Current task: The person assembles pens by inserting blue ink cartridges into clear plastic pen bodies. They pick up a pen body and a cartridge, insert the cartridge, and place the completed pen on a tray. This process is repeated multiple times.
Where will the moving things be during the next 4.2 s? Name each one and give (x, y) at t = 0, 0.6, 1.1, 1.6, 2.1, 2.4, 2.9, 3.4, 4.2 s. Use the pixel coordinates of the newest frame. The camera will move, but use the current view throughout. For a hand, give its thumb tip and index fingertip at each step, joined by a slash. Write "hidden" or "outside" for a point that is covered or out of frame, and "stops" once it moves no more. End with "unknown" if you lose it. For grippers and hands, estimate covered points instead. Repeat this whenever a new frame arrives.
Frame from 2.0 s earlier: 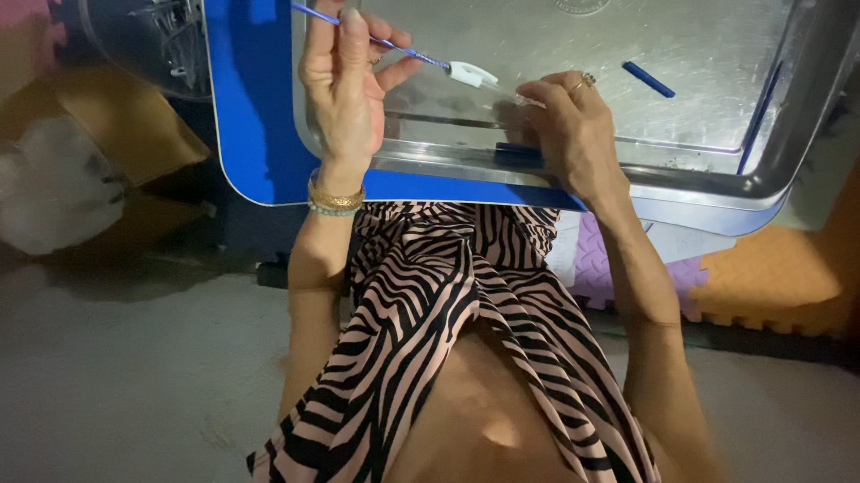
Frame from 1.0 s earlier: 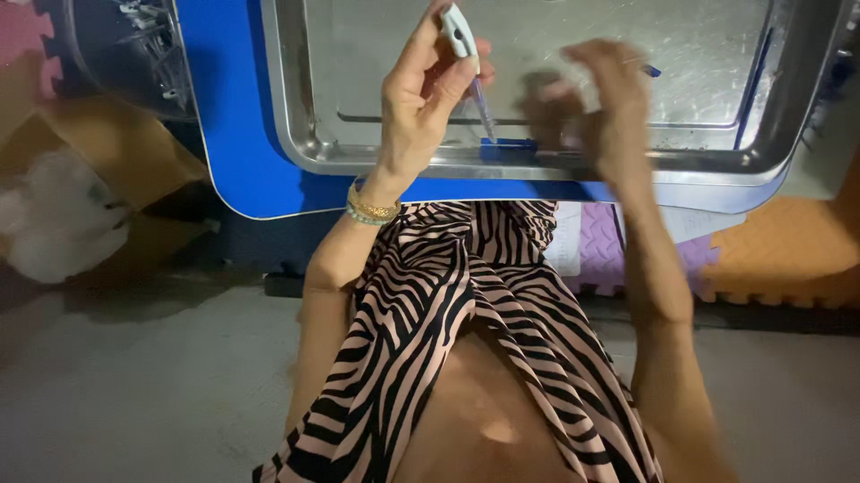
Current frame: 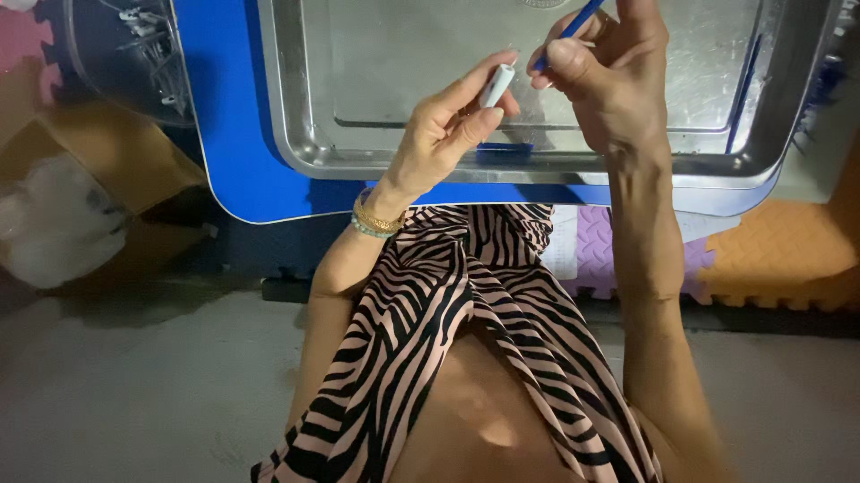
clear pen body with white clip: (493, 94) (499, 104) (501, 111) (498, 123) (504, 130) (509, 136) (512, 137) (503, 112) (496, 94)
short blue pen plunger: (570, 30) (578, 21) (578, 53) (556, 79) (559, 89) (559, 101) (556, 101) (528, 87) hidden
left hand: (496, 116)/(508, 56) (499, 123)/(515, 71) (504, 127)/(520, 78) (499, 137)/(521, 93) (503, 144)/(525, 101) (506, 153)/(531, 119) (505, 151)/(532, 104) (497, 125)/(529, 83) (487, 98)/(524, 79)
right hand: (548, 54)/outside (580, 27)/(564, 15) (535, 72)/(545, 74) (546, 105)/(544, 59) (551, 88)/(553, 68) (547, 112)/(566, 85) (534, 112)/(588, 77) (541, 94)/(537, 81) (534, 65)/(530, 52)

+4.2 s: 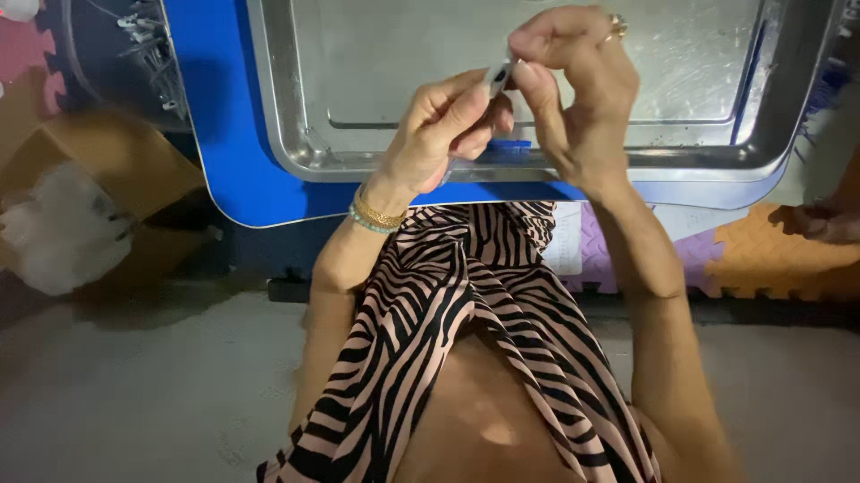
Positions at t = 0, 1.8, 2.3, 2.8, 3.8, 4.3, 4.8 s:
clear pen body with white clip: (489, 91) hidden hidden hidden (427, 58) stops
short blue pen plunger: (508, 144) (508, 144) (508, 144) (508, 144) (494, 116) (483, 129) (483, 129)
left hand: (481, 96)/(518, 74) (139, 37)/(126, 18) unknown
right hand: (525, 61)/(521, 48) (363, 135)/(329, 117) (431, 100)/(419, 97) (520, 143)/(524, 126) (575, 167)/(576, 155) (722, 107)/(741, 82) (560, 132)/(552, 119)

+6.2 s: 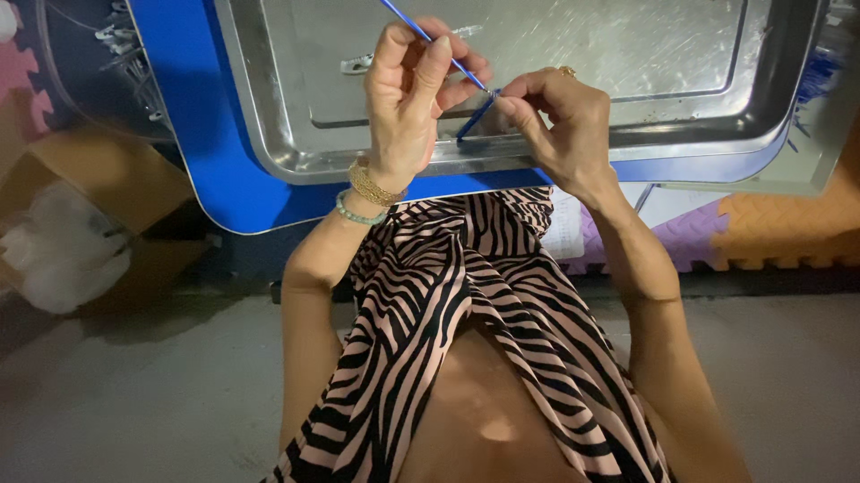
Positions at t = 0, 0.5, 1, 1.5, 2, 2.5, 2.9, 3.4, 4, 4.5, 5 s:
clear pen body with white clip: (403, 50) (403, 50) (412, 50) (451, 65) (437, 59) (410, 57) (445, 77) (458, 76) (477, 93) (482, 97) (475, 91)
thin blue ink cartridge: (434, 44) (414, 47) (337, 34) (346, 28) (402, 14) hidden hidden hidden hidden hidden hidden
short blue pen plunger: (476, 118) (476, 118) (476, 118) (476, 118) (476, 118) (476, 107) (486, 80) (532, 57) (602, 10) (517, 86) (527, 47)
left hand: (444, 48)/(445, 38) (445, 68)/(446, 55) (337, 33)/(334, 22) (319, 20)/(310, 3) (378, 51)/(384, 8) (413, 57)/outside (480, 96)/(482, 78) (465, 92)/(482, 51) (483, 112)/(499, 66) (486, 112)/(505, 69) (480, 105)/(495, 59)
right hand: (498, 100)/(503, 103) (476, 99)/(493, 89) (445, 38)/(445, 29) (511, 80)/(505, 67) (476, 94)/(475, 88) (498, 104)/(498, 93) (505, 81)/(502, 68) (554, 52)/(564, 55) (581, 23)/(558, 19) (526, 89)/(522, 70) (527, 38)/(529, 21)

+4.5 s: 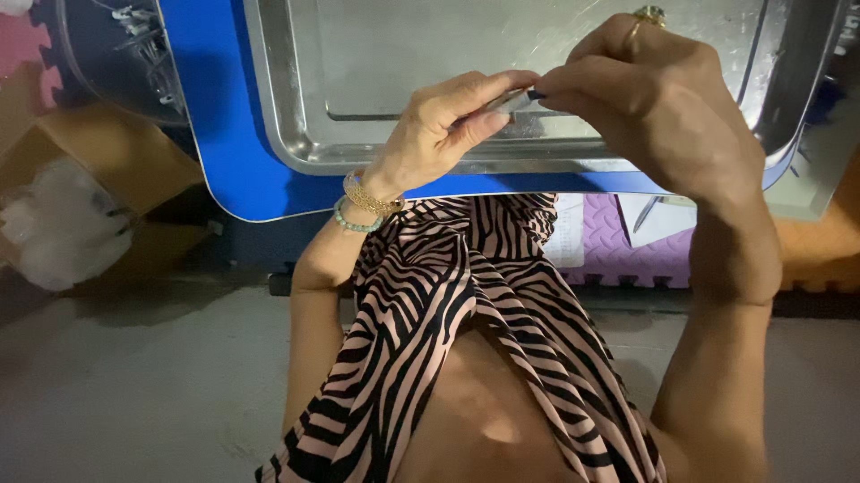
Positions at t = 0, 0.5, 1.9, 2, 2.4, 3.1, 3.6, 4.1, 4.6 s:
clear pen body with white clip: (503, 103) (496, 97) (493, 106) (490, 108) (489, 92) (494, 106) (499, 108) (504, 103) (491, 92)
short blue pen plunger: (537, 95) (551, 58) (529, 63) (530, 57) (534, 56) (540, 52) hidden hidden hidden
left hand: (504, 118)/(525, 78) (499, 112)/(516, 67) (502, 105)/(527, 94) (501, 101)/(527, 90) (489, 92)/(517, 66) (495, 93)/(536, 85) (504, 107)/(535, 86) (506, 109)/(534, 79) (494, 85)/(524, 63)
right hand: (545, 98)/(542, 80) (552, 49)/(554, 32) (528, 62)/(538, 61) (530, 50)/(537, 47) (523, 51)/(527, 45) (541, 49)/(529, 45) (538, 58)/(537, 59) (539, 49)/(545, 56) (523, 64)/(529, 32)

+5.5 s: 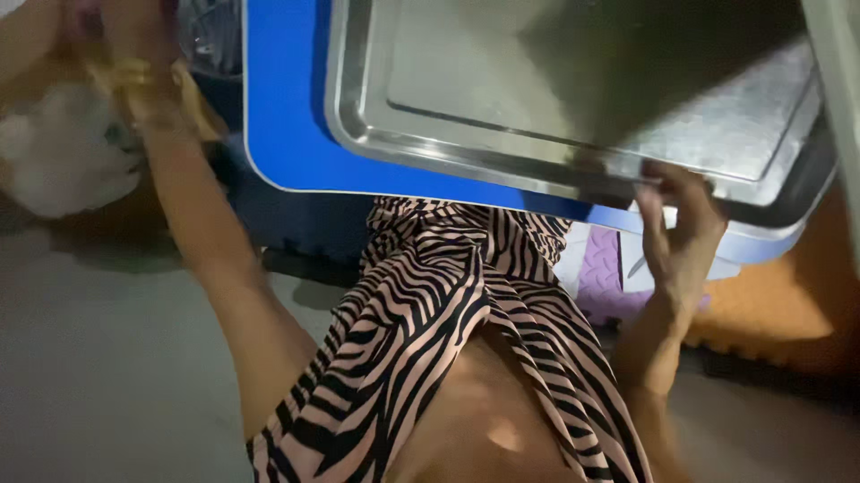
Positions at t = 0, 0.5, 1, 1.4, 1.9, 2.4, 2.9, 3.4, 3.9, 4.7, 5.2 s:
clear pen body with white clip: hidden hidden hidden hidden hidden hidden hidden hidden (478, 102) (451, 131) (464, 177)
pale green tray of pen parts: hidden hidden (576, 30) (567, 58) (552, 89) (559, 103) (572, 98) (576, 111) stops
right hand: (639, 192)/(647, 170) (615, 259)/(607, 233) (844, 84)/(837, 54) (772, 128)/(750, 168) (743, 161)/(727, 171) (743, 170)/(732, 184) (615, 109)/(643, 97) (611, 98)/(632, 87) (523, 172)/(531, 147) (538, 149)/(548, 162) (505, 114)/(498, 121)

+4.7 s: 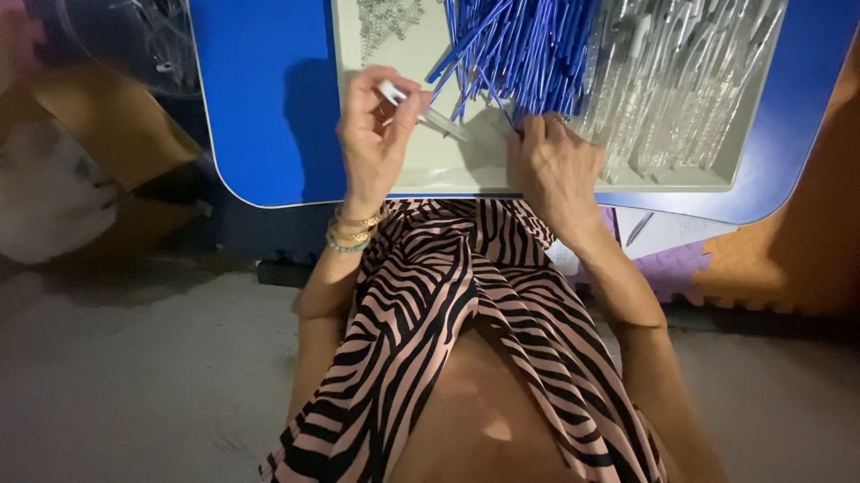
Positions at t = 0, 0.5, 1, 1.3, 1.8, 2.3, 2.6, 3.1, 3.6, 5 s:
clear pen body with white clip: (423, 113) (444, 161) (444, 161) (444, 161) (444, 161) (444, 161) (444, 161) (444, 161) (444, 161) (485, 115)
thin blue ink cartridge: hidden (399, 120) (330, 67) (347, 61) (359, 67) (365, 67) (364, 68) (378, 74) (363, 61) hidden
small metal spring: hidden hidden hidden (429, 67) (437, 75) (442, 80) (450, 80) (447, 89) (430, 78) hidden
left hand: (415, 97)/(406, 84) (406, 116)/(417, 106) (291, 62)/(290, 23) (300, 53)/(302, 13) (318, 57)/(320, 17) (329, 55)/(332, 15) (327, 57)/(330, 17) (350, 60)/(351, 19) (368, 57)/(367, 22) (117, 110)/(97, 71)
right hand: (517, 124)/(530, 136) (478, 90)/(472, 97) (463, 2)/outside (434, 70)/(438, 64) (444, 76)/(447, 71) (449, 87)/(452, 79) (459, 84)/(462, 79) (450, 96)/(452, 88) (476, 148)/(470, 130) (495, 134)/(493, 127)

